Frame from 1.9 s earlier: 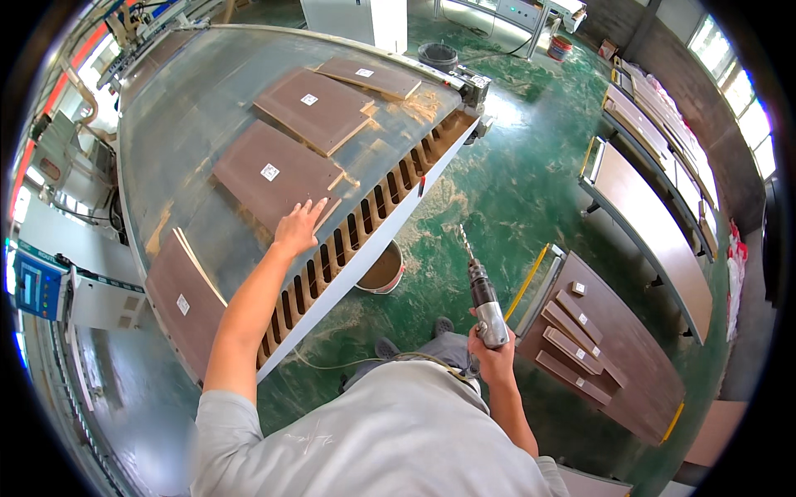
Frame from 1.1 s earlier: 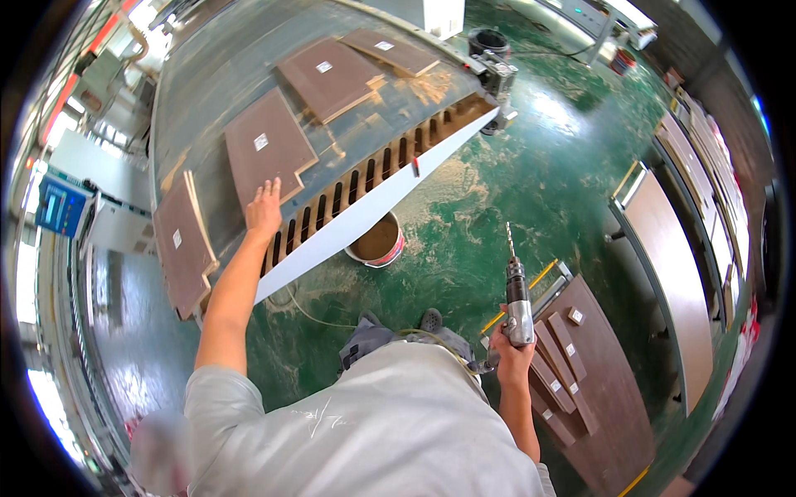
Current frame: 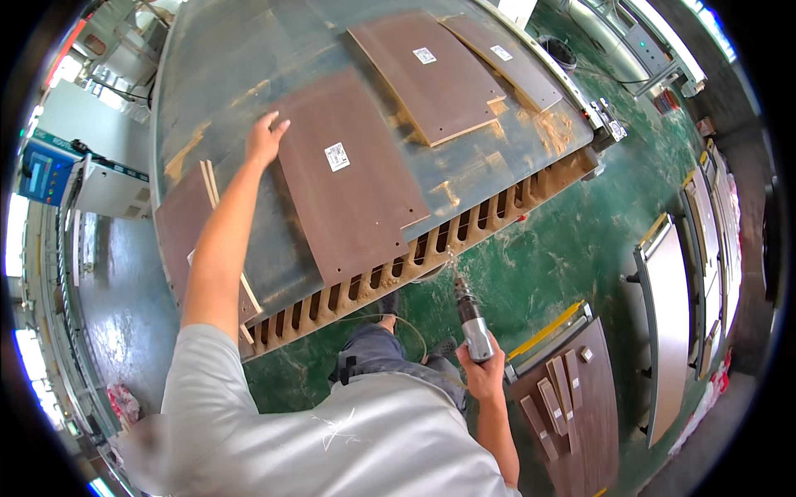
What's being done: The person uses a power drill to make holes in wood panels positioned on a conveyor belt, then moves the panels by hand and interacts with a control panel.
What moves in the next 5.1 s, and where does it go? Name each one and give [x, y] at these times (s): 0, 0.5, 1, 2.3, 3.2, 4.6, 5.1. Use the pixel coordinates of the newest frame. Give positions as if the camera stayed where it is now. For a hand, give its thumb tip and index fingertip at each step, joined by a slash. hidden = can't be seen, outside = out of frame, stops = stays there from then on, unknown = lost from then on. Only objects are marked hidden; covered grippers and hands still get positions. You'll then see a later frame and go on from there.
silver pneumatic drill: [473, 323] [460, 320] [474, 323] [469, 304] [467, 303] [464, 302] [456, 301]
notched brown wood panel: [346, 171] [341, 180] [335, 194] [354, 207] [353, 207] [353, 203] [352, 196]
left hand: [288, 122]/[271, 109] [291, 98]/[275, 93] [306, 80]/[283, 72] [321, 56]/[303, 51] [320, 57]/[298, 52] [333, 62]/[299, 58] [343, 69]/[315, 69]
right hand: [459, 349]/[467, 333] [449, 345]/[455, 334] [465, 338]/[469, 332] [460, 320]/[470, 312] [455, 319]/[466, 307] [456, 319]/[462, 303] [445, 317]/[460, 305]

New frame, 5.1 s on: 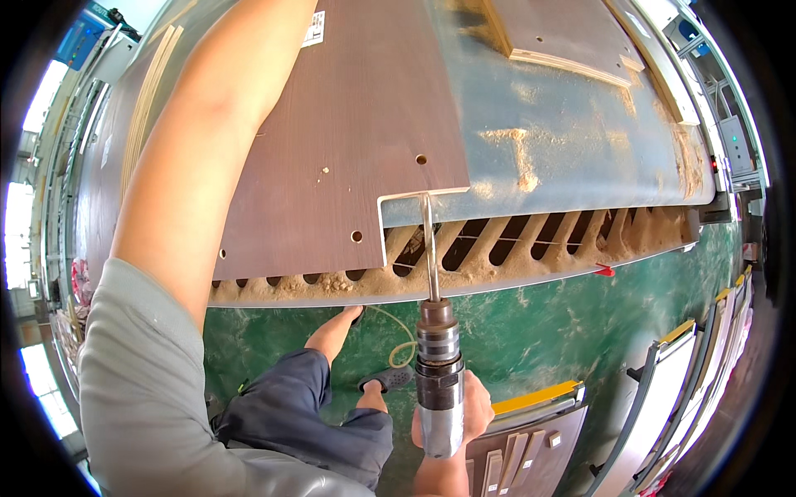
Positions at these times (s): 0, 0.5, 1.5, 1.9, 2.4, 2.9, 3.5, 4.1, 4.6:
silver pneumatic drill: [439, 370] [443, 367] [449, 371] [504, 471] [543, 439] [669, 361] [687, 299] [676, 374] [633, 438]
notched brown wood panel: [342, 118] [341, 122] [331, 119] [347, 53] stops
notched brown wood panel: [560, 31] [560, 31] [560, 31] [560, 31] outside [519, 1] [531, 34] [542, 87] [608, 70]
left hand: outside outside outside outside outside outside outside outside [594, 267]/[617, 155]
right hand: [408, 388]/[442, 381] [418, 397]/[443, 369] [424, 390]/[437, 383] outside/[465, 486] [521, 462]/[527, 455] [653, 392]/[653, 381] [675, 327]/[673, 321] [667, 401]/[661, 396] [614, 467]/[617, 460]

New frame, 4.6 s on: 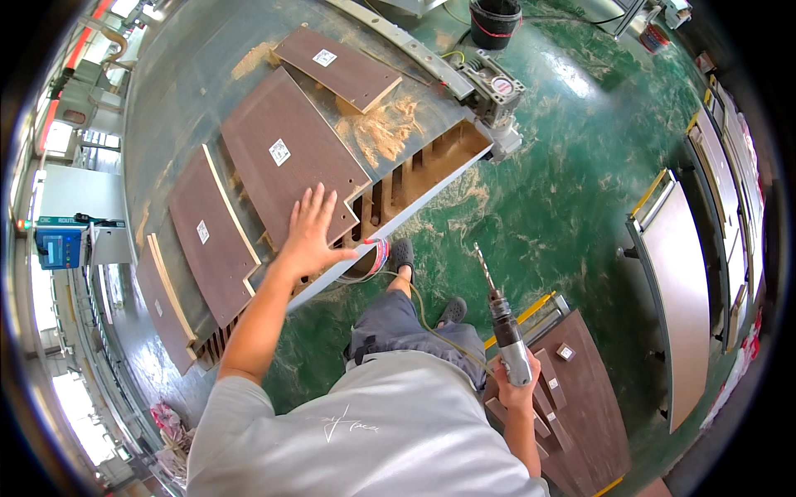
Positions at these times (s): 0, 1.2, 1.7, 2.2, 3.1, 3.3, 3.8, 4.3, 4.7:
silver pneumatic drill: [507, 335] [438, 275] [448, 273] [449, 273] [442, 271] stops
notched brown wood panel: [289, 159] [319, 201] [321, 209] [325, 221] stops
left hand: [352, 246]/[328, 185] [257, 78]/[241, 75] unknown
right hand: [495, 365]/[500, 358] [435, 298]/[438, 278] [438, 291]/[445, 281] [437, 290]/[447, 281] [435, 290]/[442, 279] stops

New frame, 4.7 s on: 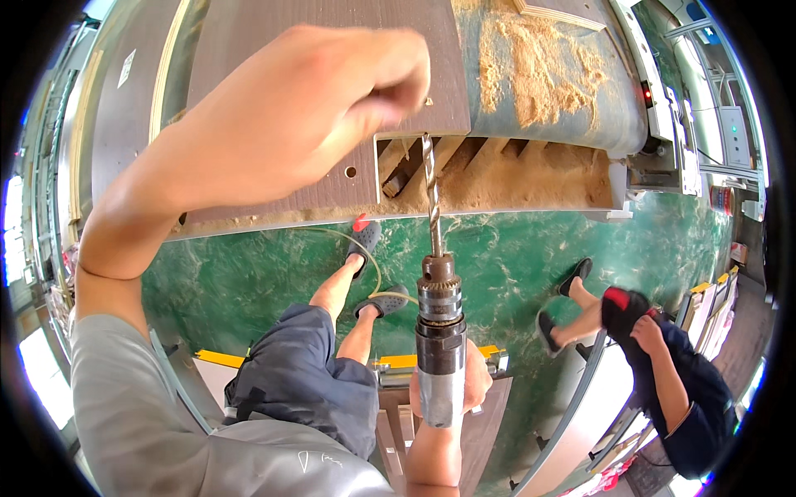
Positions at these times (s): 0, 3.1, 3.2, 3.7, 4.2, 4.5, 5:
silver pneumatic drill: [440, 335] [441, 339] [437, 337] [444, 315] [443, 320] [431, 316] [459, 401]
notched brown wood panel: [267, 37] hidden [357, 104] [363, 101] [368, 72] [358, 51] [302, 11]
right hand: [421, 358]/[440, 338] [406, 355]/[434, 339] [406, 353]/[433, 338] [411, 332]/[433, 319] [408, 338]/[436, 319] [408, 336]/[430, 322] [450, 416]/[440, 420]

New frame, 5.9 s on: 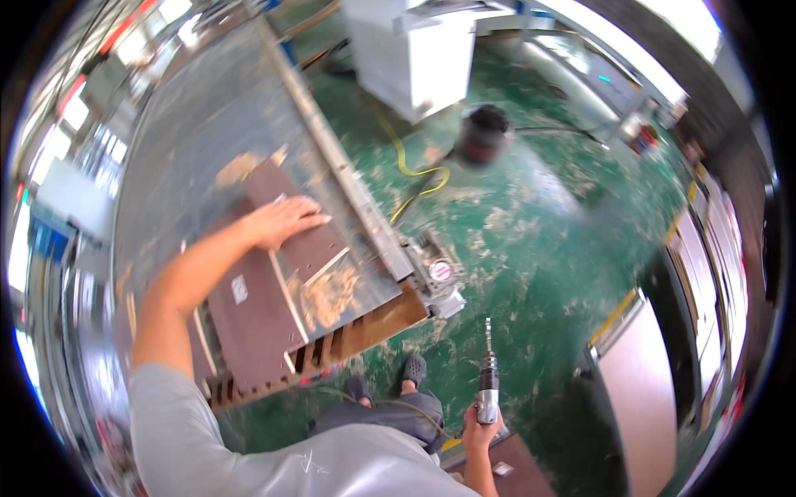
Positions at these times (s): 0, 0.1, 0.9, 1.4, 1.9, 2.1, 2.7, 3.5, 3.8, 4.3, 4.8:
silver pneumatic drill: [489, 385] [497, 380] [447, 415] [409, 434] [484, 422] [525, 405] [529, 350] [588, 260] [558, 222] [483, 224] hidden
narrow brown wood panel: [294, 221] [287, 224] [258, 315] [246, 310] stops
left hand: [283, 243]/[326, 221] [282, 250]/[325, 232] [241, 336]/[266, 330] [259, 424]/[247, 423] [294, 388]/[287, 388] [312, 403]/[313, 411] [356, 400]/[362, 397] [536, 302]/[527, 279] [561, 260]/[553, 261] [493, 241]/[488, 241] [488, 208]/[482, 212]
right hand: [469, 406]/[474, 406] [478, 402]/[483, 400] [428, 435]/[434, 430] [395, 453]/[401, 453] [468, 444]/[473, 442] [506, 427]/[512, 417] [512, 374]/[518, 366] [576, 276]/[578, 265] [556, 246]/[554, 232] [589, 213]/[583, 207] [616, 134]/[616, 128]

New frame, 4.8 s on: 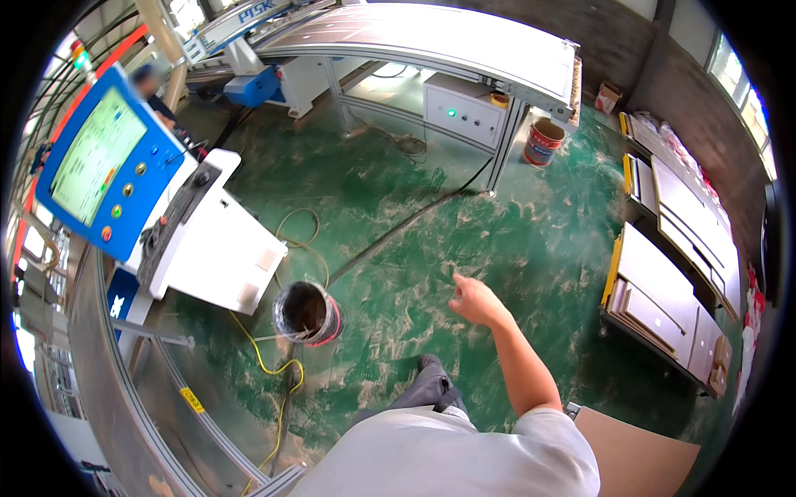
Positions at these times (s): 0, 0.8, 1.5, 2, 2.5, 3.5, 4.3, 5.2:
silver pneumatic drill: hidden hidden [326, 419] [330, 378] [299, 430] outside hidden hidden
left hand: [313, 465]/[310, 468] [297, 404]/[291, 408] [340, 435]/[327, 442] [359, 403]/[349, 413] [344, 427]/[331, 440] outside outside unknown
right hand: [451, 304]/[456, 278] [494, 86]/[503, 80] [443, 142]/[443, 137] [347, 321]/[346, 318] [331, 439]/[317, 443] outside unknown

